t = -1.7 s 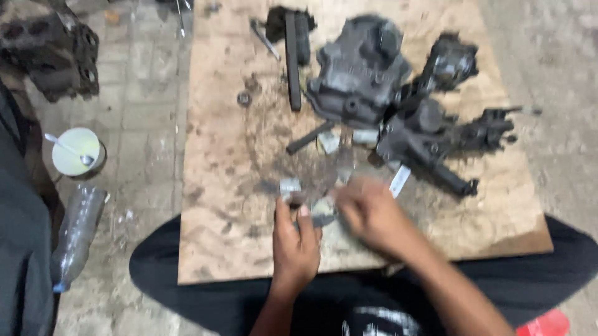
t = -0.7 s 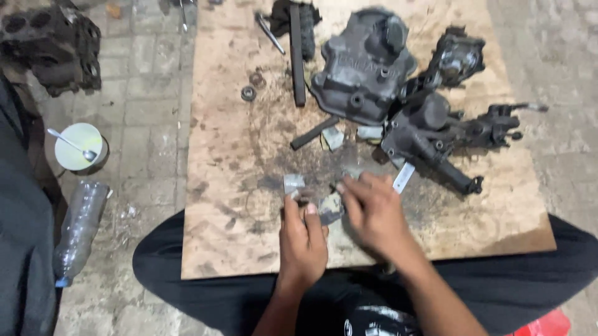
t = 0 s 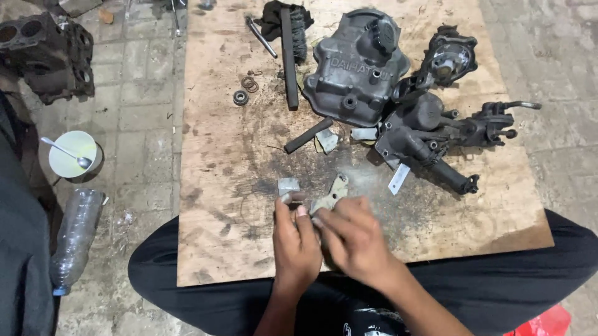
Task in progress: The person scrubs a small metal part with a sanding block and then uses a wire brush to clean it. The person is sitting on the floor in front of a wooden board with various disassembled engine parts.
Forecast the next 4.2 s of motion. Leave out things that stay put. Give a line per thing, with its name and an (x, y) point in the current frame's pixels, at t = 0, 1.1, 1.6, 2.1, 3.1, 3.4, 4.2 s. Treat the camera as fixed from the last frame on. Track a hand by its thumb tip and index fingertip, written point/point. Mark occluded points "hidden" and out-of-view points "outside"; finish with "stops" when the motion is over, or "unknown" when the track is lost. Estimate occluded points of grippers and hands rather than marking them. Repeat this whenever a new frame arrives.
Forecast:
folded grey sandpaper piece: (318, 218) (343, 181) (345, 174) (340, 183) (336, 178) (335, 177) (341, 178)
right hand: (322, 223)/(315, 214) (344, 189)/(339, 184) (347, 187)/(345, 198) (341, 204)/(332, 194) (345, 187)/(340, 183) (339, 192)/(339, 197) (345, 190)/(340, 183)

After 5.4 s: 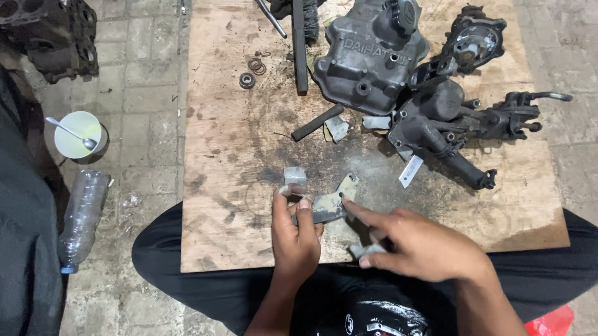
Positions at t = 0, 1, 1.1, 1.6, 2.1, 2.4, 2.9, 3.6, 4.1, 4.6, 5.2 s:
folded grey sandpaper piece: (367, 250) (351, 166) (348, 167) (351, 175) (352, 178) (352, 179) (349, 181) (347, 185) (349, 193) (353, 191) (342, 201)
left hand: (306, 206)/(306, 186) (312, 204)/(310, 189) (311, 204)/(309, 188) (313, 209)/(304, 201) (314, 209)/(291, 193) (316, 207)/(298, 196) (317, 208)/(298, 195) (316, 208)/(300, 195) (317, 207)/(299, 194) (320, 206)/(310, 194) (315, 206)/(306, 199)
right hand: (367, 264)/(345, 206) (358, 177)/(356, 168) (355, 177)/(350, 172) (357, 185)/(357, 192) (354, 184)/(354, 191) (352, 185)/(351, 189) (351, 185)/(348, 191) (345, 190)/(337, 191) (346, 199)/(343, 204) (353, 195)/(353, 195) (343, 208)/(337, 207)

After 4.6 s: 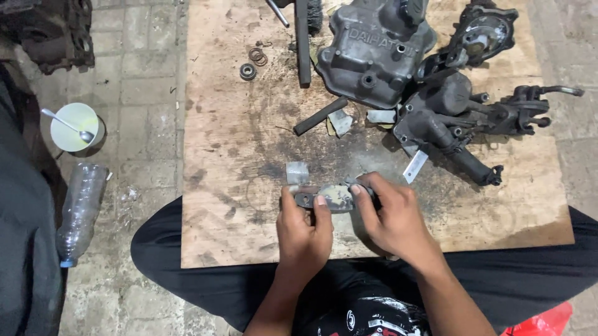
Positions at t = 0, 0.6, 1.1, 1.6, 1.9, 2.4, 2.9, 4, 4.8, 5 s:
folded grey sandpaper piece: (358, 187) (346, 197) (359, 194) (367, 195) (356, 198) (358, 194) (366, 188) (363, 182) stops
left hand: (323, 202)/(313, 190) (317, 202)/(308, 195) (321, 206)/(306, 195) (323, 206)/(309, 200) (321, 205)/(308, 199) (319, 204)/(306, 197) (319, 205)/(306, 198) (312, 196)/(306, 193) (303, 196)/(277, 182) (302, 196)/(292, 177)
right hand: (357, 191)/(357, 191) (347, 204)/(341, 203) (360, 201)/(358, 199) (360, 198)/(355, 197) (354, 204)/(347, 207) (355, 200)/(351, 203) (364, 192)/(362, 198) (363, 191)/(361, 188) (355, 192)/(360, 198) (357, 185)/(361, 193)

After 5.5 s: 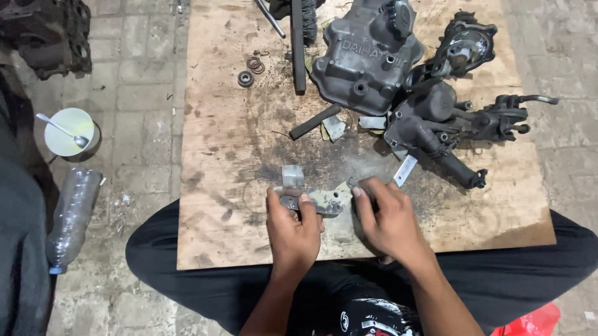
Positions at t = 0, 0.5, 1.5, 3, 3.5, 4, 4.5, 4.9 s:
folded grey sandpaper piece: (358, 187) (358, 187) (354, 185) (356, 189) (356, 193) (345, 193) (351, 185) (352, 182)
left hand: (302, 198)/(304, 191) (301, 198)/(281, 186) (302, 196)/(272, 186) (306, 198)/(298, 193) (310, 200)/(301, 192) (308, 199)/(299, 191) (307, 201)/(299, 196) (310, 202)/(302, 197)
right hand: (357, 193)/(353, 196) (355, 193)/(355, 196) (352, 191)/(354, 197) (354, 196)/(354, 193) (351, 200)/(348, 202) (346, 201)/(345, 205) (356, 193)/(352, 193) (354, 190)/(355, 188)

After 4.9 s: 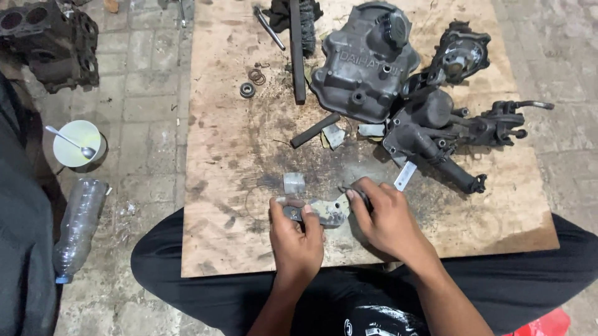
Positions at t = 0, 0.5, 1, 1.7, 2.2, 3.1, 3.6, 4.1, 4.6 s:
right hand: (354, 197)/(354, 195) (350, 194)/(350, 202) (342, 202)/(343, 211) (349, 197)/(347, 200) (353, 198)/(355, 201) (350, 201)/(352, 202) (353, 195)/(355, 198) stops

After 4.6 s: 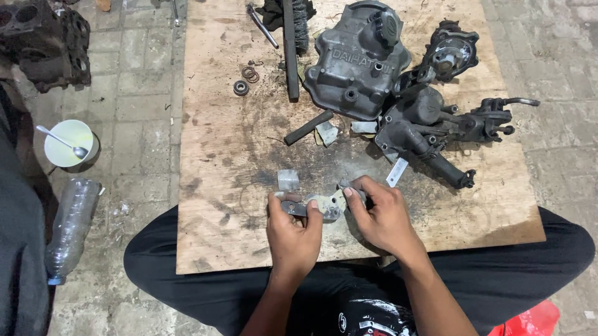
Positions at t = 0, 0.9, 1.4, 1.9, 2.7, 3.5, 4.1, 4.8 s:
folded grey sandpaper piece: (348, 187) (348, 187) (348, 187) (348, 186) (348, 188) (347, 186) (351, 198) (354, 200)
right hand: (348, 193)/(352, 196) (350, 194)/(352, 197) (350, 194)/(353, 195) (350, 194)/(352, 194) (350, 196)/(351, 197) (350, 194)/(351, 190) (348, 205)/(348, 205) (353, 206)/(356, 212)

